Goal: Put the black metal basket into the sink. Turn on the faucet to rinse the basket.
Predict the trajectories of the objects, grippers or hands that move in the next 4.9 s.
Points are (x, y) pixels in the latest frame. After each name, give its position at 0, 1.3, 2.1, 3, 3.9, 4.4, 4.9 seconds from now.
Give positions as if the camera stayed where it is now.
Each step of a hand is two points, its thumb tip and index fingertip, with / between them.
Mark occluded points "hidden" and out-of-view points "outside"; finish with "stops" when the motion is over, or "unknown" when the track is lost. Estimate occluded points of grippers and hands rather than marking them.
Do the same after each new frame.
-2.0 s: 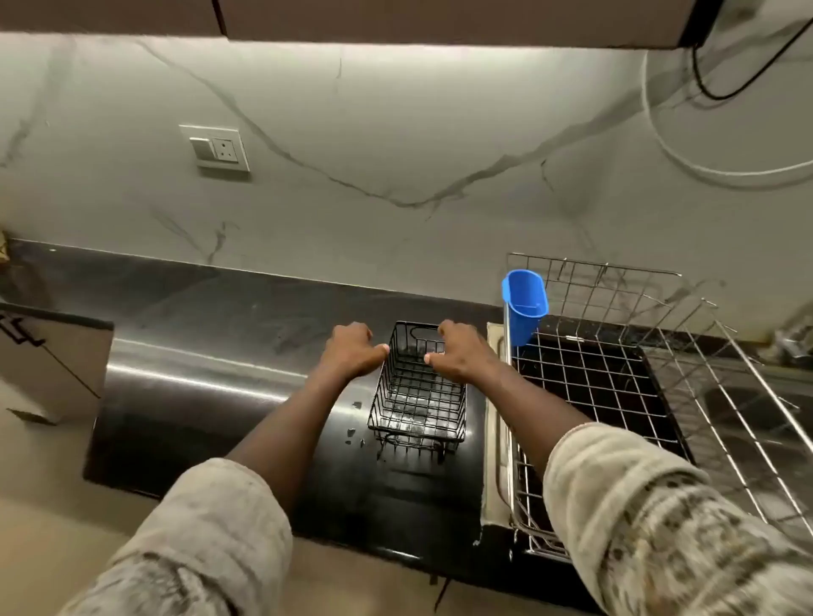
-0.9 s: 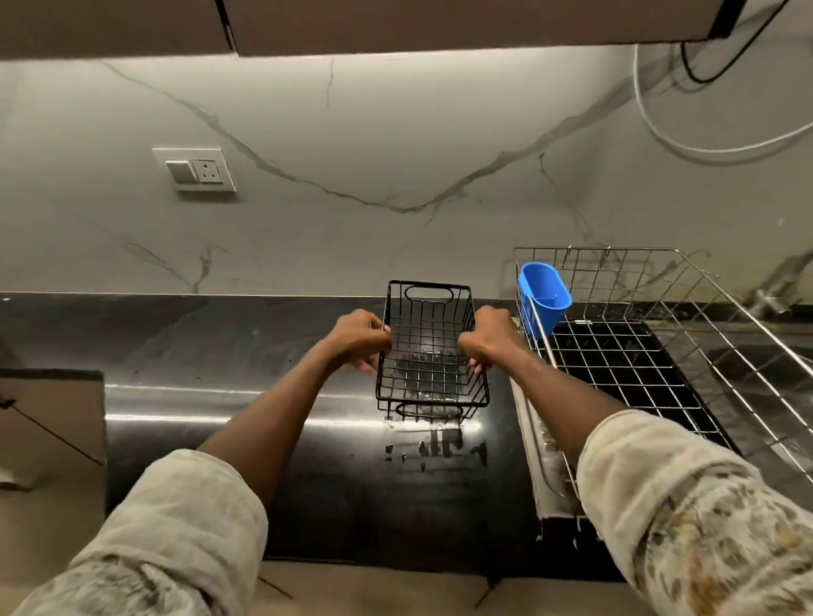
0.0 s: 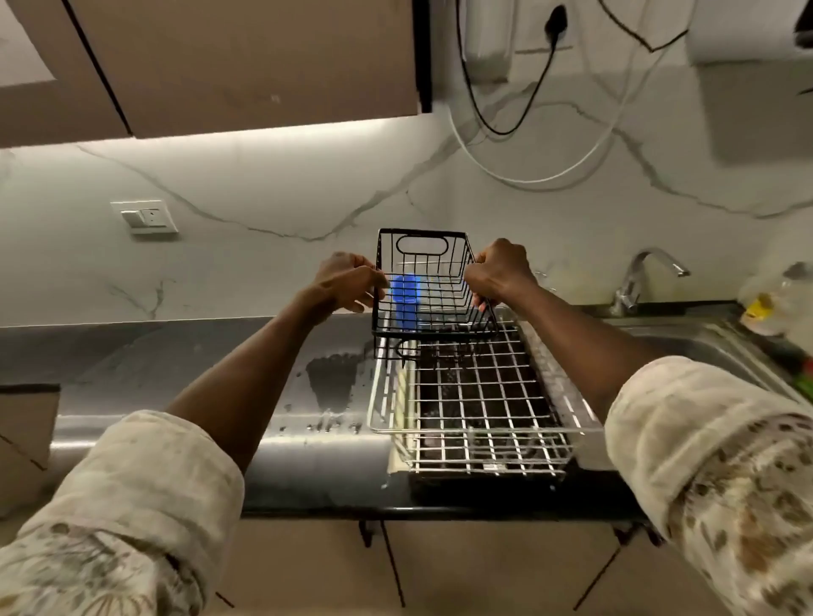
black wire basket: (429, 292) (697, 326) (674, 380) (664, 393) (664, 394) (664, 394) (675, 404)
left hand: (383, 281)/(381, 284) (649, 319)/(637, 321) (648, 383)/(637, 382) (627, 369)/(619, 376) (616, 297)/(617, 312) (621, 359)/(618, 362) (617, 369)/(606, 376)
right hand: (473, 275)/(475, 287) (733, 317)/(726, 321) (709, 386)/(699, 376) (679, 384)/(684, 380) (688, 380)/(691, 378) (686, 387)/(689, 395) (678, 392)/(673, 394)

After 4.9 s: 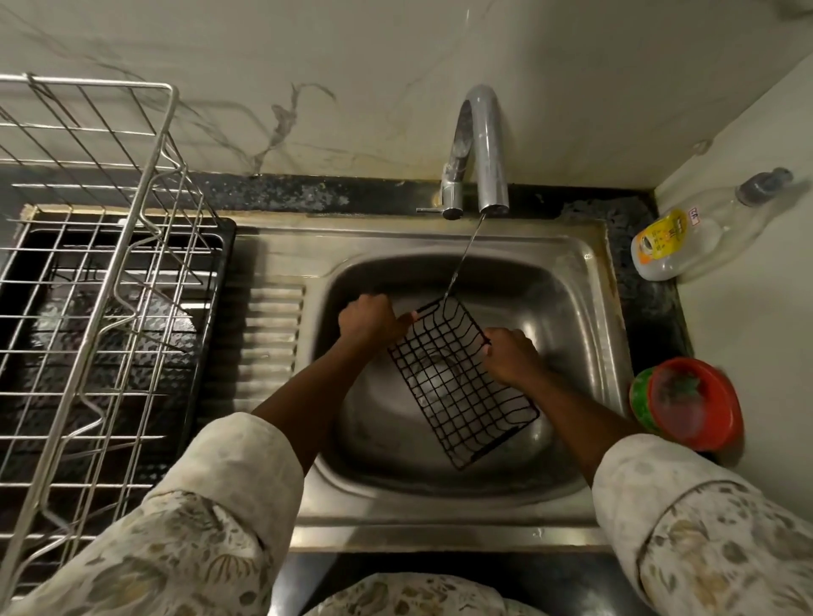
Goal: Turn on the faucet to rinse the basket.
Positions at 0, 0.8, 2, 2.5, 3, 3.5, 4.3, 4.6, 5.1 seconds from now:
black wire basket: (462, 382) (462, 361) (456, 352) (439, 351) (439, 351) (440, 369) (439, 392) (449, 386) (443, 368)
left hand: (411, 311)/(390, 322) (404, 311)/(403, 319) (389, 313)/(386, 318) (375, 324)/(376, 330) (378, 328)/(374, 328) (423, 325)/(420, 329) (421, 329)/(422, 330) (417, 330)/(416, 332) (395, 317)/(394, 320)
right hand: (487, 350)/(482, 349) (444, 307)/(452, 317) (444, 309)/(440, 316) (415, 307)/(409, 310) (465, 309)/(458, 312) (436, 302)/(435, 304) (426, 309)/(433, 324) (451, 314)/(456, 327) (443, 296)/(438, 304)

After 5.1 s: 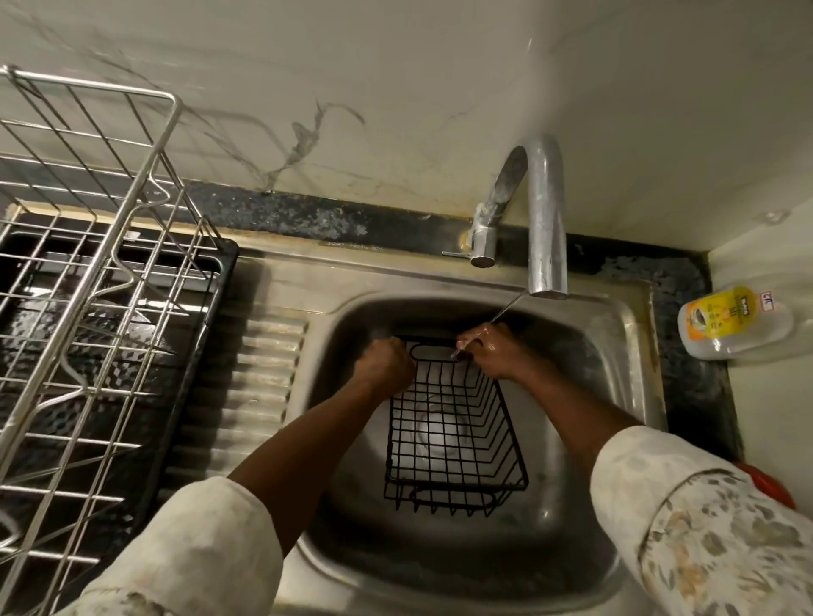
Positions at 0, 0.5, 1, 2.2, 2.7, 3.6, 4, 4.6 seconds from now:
black wire basket: (451, 425) (452, 442) (483, 435) (462, 409) (448, 403) (434, 420) (422, 432) (434, 449)
left hand: (403, 360)/(402, 363) (403, 370)/(387, 366) (429, 379)/(425, 376) (399, 367)/(396, 366) (377, 370)/(377, 376) (417, 369)/(417, 364) (423, 364)/(404, 374) (423, 373)/(420, 373)
right hand: (458, 341)/(452, 348) (441, 359)/(450, 363) (440, 360)/(453, 370) (410, 349)/(415, 357) (469, 362)/(475, 368) (453, 350)/(451, 357) (447, 349)/(453, 364) (453, 357)/(451, 372)

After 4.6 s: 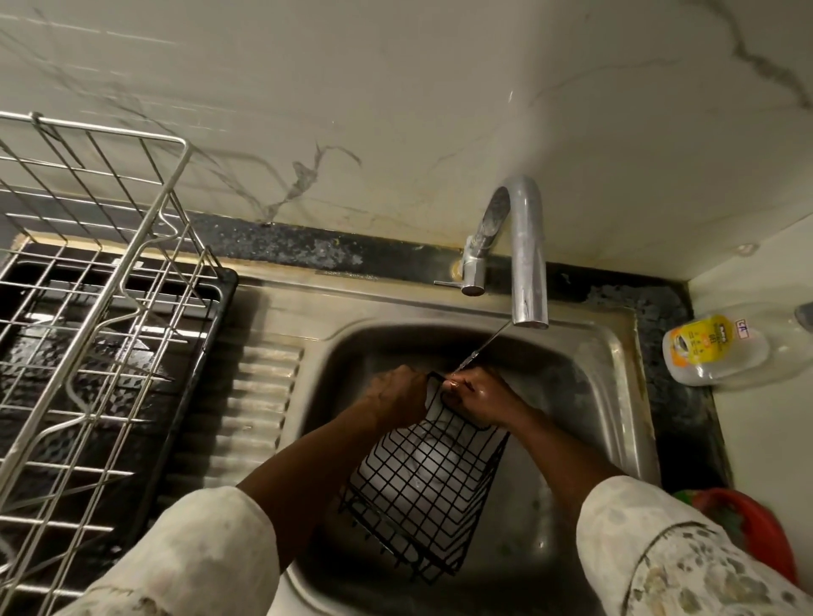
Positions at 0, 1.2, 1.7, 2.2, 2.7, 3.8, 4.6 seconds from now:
black wire basket: (428, 476) (422, 447) (436, 442) (447, 444) (452, 449) (456, 413) (486, 418)
left hand: (417, 399)/(414, 399) (383, 375)/(382, 377) (403, 363)/(401, 368) (408, 364)/(408, 375) (419, 363)/(419, 381) (390, 367)/(388, 379) (408, 365)/(412, 369)
right hand: (446, 383)/(444, 398) (461, 388)/(453, 375) (487, 363)/(484, 353) (446, 373)/(435, 371) (440, 374)/(427, 383) (460, 380)/(447, 377) (432, 381)/(420, 372)

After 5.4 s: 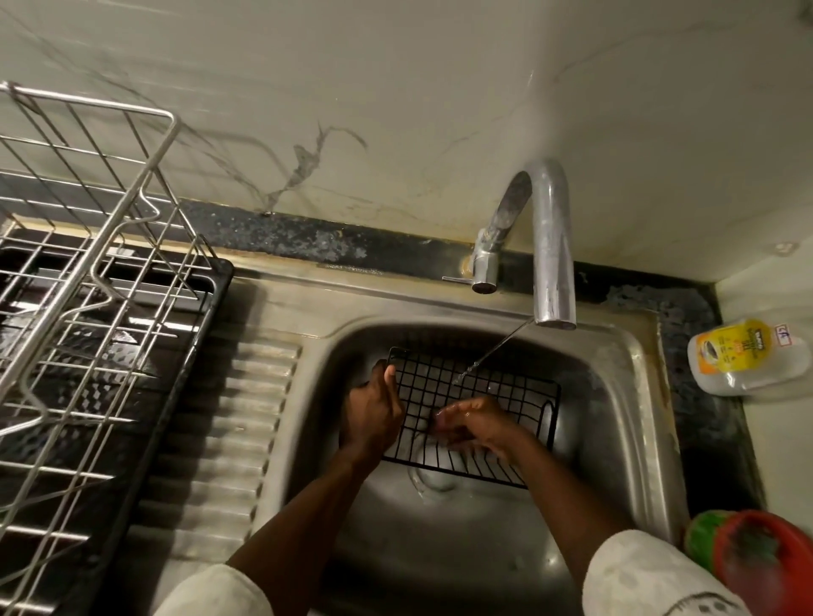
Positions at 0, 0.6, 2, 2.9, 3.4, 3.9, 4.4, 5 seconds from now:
black wire basket: (467, 417) (449, 411) (437, 413) (449, 420) (477, 406) (481, 403) (475, 401) (467, 397)
left hand: (389, 367)/(390, 373) (366, 371)/(370, 382) (353, 383)/(361, 392) (379, 381)/(377, 397) (420, 333)/(415, 367) (394, 334)/(403, 355) (387, 331)/(400, 355) (389, 335)/(396, 359)
right hand: (443, 420)/(437, 416) (474, 370)/(459, 371) (457, 387)/(455, 391) (440, 440)/(452, 455) (467, 356)/(480, 380) (452, 348)/(468, 381) (423, 347)/(442, 375) (445, 348)/(467, 378)

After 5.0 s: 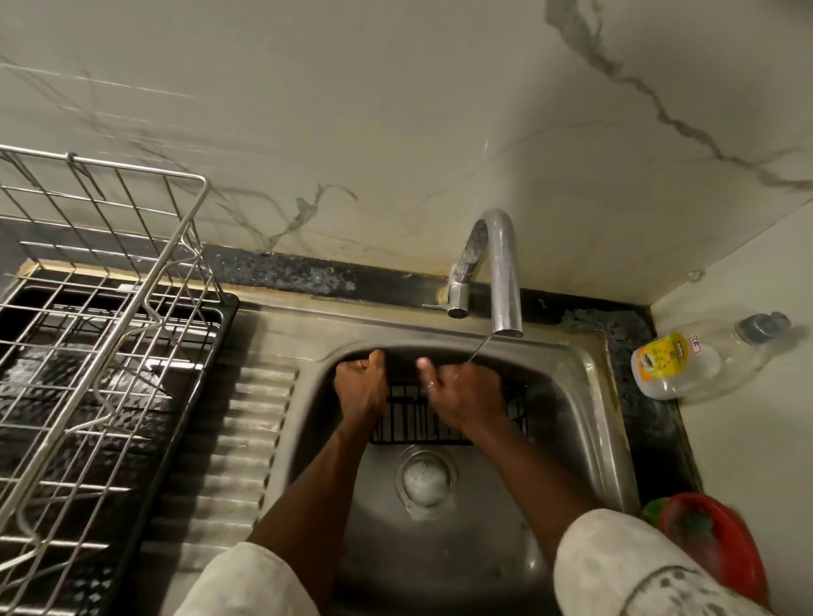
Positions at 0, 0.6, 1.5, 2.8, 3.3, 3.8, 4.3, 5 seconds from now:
black wire basket: (447, 410) (440, 405) (462, 405) (452, 406) (455, 409) (463, 405) (457, 407) (442, 404)
left hand: (376, 358)/(383, 379) (421, 343)/(430, 386) (429, 323)/(433, 365) (405, 318)/(408, 362) (401, 333)/(408, 371) (408, 329)/(418, 360) (394, 344)/(406, 369) (436, 339)/(441, 384)
right hand: (426, 367)/(447, 394) (438, 337)/(454, 356) (465, 338)/(471, 367) (433, 329)/(432, 366) (462, 342)/(459, 387) (426, 333)/(430, 374) (414, 349)/(427, 390) (440, 331)/(453, 362)

